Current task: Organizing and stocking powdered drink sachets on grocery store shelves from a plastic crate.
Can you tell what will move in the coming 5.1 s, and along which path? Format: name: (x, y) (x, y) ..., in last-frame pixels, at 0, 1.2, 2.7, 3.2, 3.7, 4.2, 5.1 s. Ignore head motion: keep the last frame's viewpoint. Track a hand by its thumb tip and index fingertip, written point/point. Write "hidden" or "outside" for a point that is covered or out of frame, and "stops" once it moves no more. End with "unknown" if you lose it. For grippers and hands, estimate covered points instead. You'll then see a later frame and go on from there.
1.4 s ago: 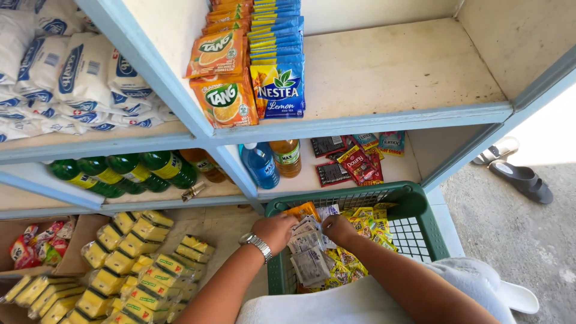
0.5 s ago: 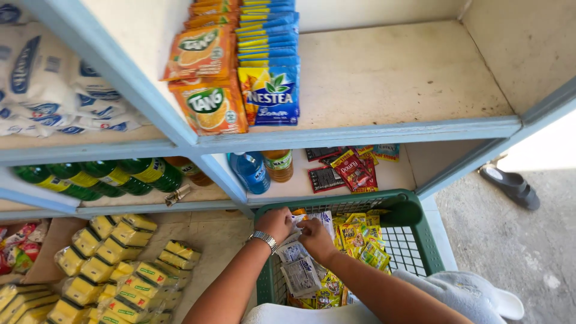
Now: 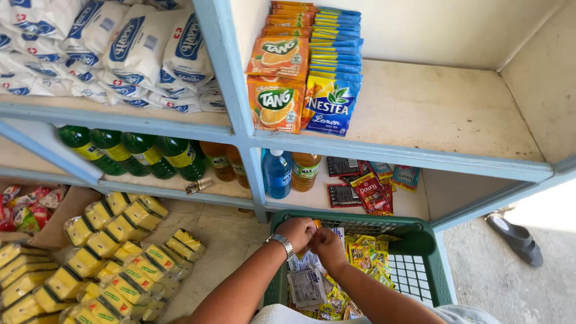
blue Nestea lemon sachet: (314, 230) (324, 229) (330, 196) (323, 113) (315, 106) (321, 114) (321, 114)
left hand: (312, 232)/(313, 231) (298, 209)/(300, 207) (308, 189)/(310, 184) (297, 121)/(295, 103) (298, 132)/(297, 98) (310, 169)/(322, 157) (313, 229)/(322, 224)
right hand: (310, 240)/(311, 237) (330, 241)/(318, 223) (348, 197)/(347, 197) (341, 111)/(343, 112) (333, 101)/(333, 105) (348, 110)/(357, 102) (313, 258)/(316, 248)

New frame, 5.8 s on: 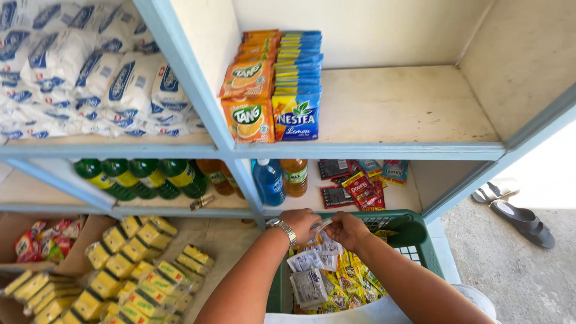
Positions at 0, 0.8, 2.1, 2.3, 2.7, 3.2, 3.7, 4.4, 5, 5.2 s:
blue Nestea lemon sachet: (322, 226) (340, 217) (361, 230) (361, 220) (366, 196) (370, 100) (351, 70) (350, 64) (349, 57) (350, 57)
left hand: (316, 233)/(319, 225) (323, 199)/(327, 198) (344, 219)/(346, 219) (344, 212)/(346, 212) (345, 192)/(345, 181) (351, 100)/(357, 89) (339, 61)/(347, 50) (339, 64)/(348, 44) (342, 66)/(348, 54) (350, 62)/(354, 49)
right hand: (334, 216)/(335, 219) (363, 227)/(362, 217) (377, 231)/(389, 210) (379, 230)/(381, 232) (394, 196)/(392, 197) (388, 97)/(386, 97) (362, 69)/(362, 69) (359, 62)/(356, 67) (357, 62)/(356, 60) (359, 62)/(360, 58)

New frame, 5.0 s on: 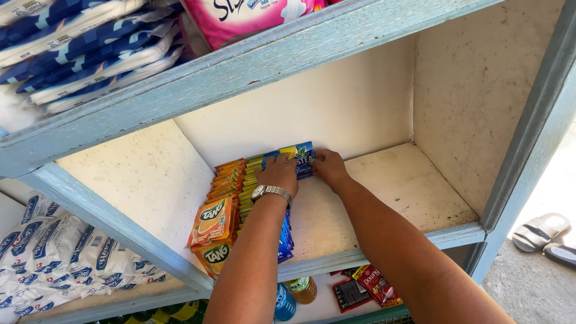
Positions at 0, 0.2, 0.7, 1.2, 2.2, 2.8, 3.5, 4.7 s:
left hand: (290, 175)/(295, 162) (293, 173)/(295, 160) (308, 264)/(312, 253) outside/(303, 319) outside/(316, 320) outside (321, 321)/(324, 311) outside
right hand: (310, 161)/(311, 158) (312, 160)/(314, 155) (336, 258)/(333, 257) outside outside (362, 322)/(357, 321) outside outside

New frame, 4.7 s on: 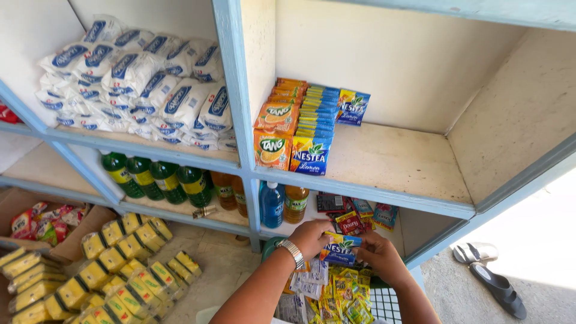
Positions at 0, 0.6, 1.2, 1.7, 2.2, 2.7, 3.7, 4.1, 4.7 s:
blue Nestea lemon sachet: (341, 248) (372, 163) (365, 112) (359, 113) (361, 111) (362, 107) (356, 114) stops
left hand: (330, 239)/(332, 234) (355, 158)/(363, 151) (354, 102)/(360, 98) (352, 104)/(354, 100) (356, 104)/(358, 102) (353, 108)/(355, 105) (329, 210)/(336, 206) (324, 227)/(328, 223) (325, 254)/(329, 248)
right hand: (355, 251)/(357, 250) (385, 163)/(387, 166) (378, 110)/(377, 112) (369, 113)/(369, 116) (371, 111)/(371, 111) (371, 120)/(379, 112) (322, 274)/(318, 270) outside/(297, 323) (334, 269)/(336, 270)

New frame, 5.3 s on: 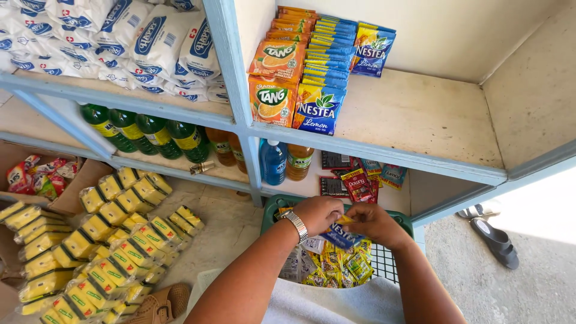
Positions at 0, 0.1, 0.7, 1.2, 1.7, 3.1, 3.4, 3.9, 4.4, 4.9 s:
blue Nestea lemon sachet: (343, 233) (344, 222) (352, 208) (389, 129) (389, 61) (375, 40) (375, 42) (367, 50) stops
left hand: (338, 217)/(337, 214) (336, 208)/(336, 206) (337, 197)/(338, 193) (372, 127)/(376, 121) (380, 51)/(381, 49) (364, 50)/(367, 50) (363, 56)/(365, 51) (388, 56)/(398, 46) (331, 162)/(339, 155) (325, 185)/(331, 178)
right hand: (344, 227)/(346, 227) (353, 228)/(351, 222) (364, 202)/(360, 204) (410, 129)/(407, 127) (407, 55)/(405, 56) (382, 59)/(389, 52) (383, 61)/(389, 55) (397, 50)/(404, 42) (329, 217)/(327, 216) (311, 256)/(293, 251)

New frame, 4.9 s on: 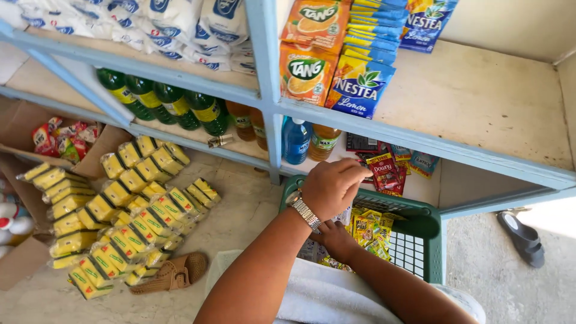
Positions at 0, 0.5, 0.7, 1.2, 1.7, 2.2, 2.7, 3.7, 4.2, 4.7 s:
blue Nestea lemon sachet: hidden hidden (342, 215) (374, 210) (381, 196) (378, 197) (373, 199) (452, 37) (438, 29) (437, 20)
left hand: (361, 179)/(370, 173) (359, 180)/(367, 175) (349, 181)/(354, 177) (366, 200)/(364, 194) (367, 186)/(370, 178) (356, 180)/(360, 177) (357, 186)/(358, 184) (438, 20)/(439, 17) (432, 3)/outside outside
right hand: (328, 245)/(309, 237) (315, 218)/(310, 207) (346, 205)/(340, 200) (383, 192)/(380, 190) (401, 192)/(397, 194) (392, 196)/(390, 197) (394, 193)/(394, 192) (476, 36)/(476, 36) (456, 24)/(456, 25) (439, 41)/(447, 36)

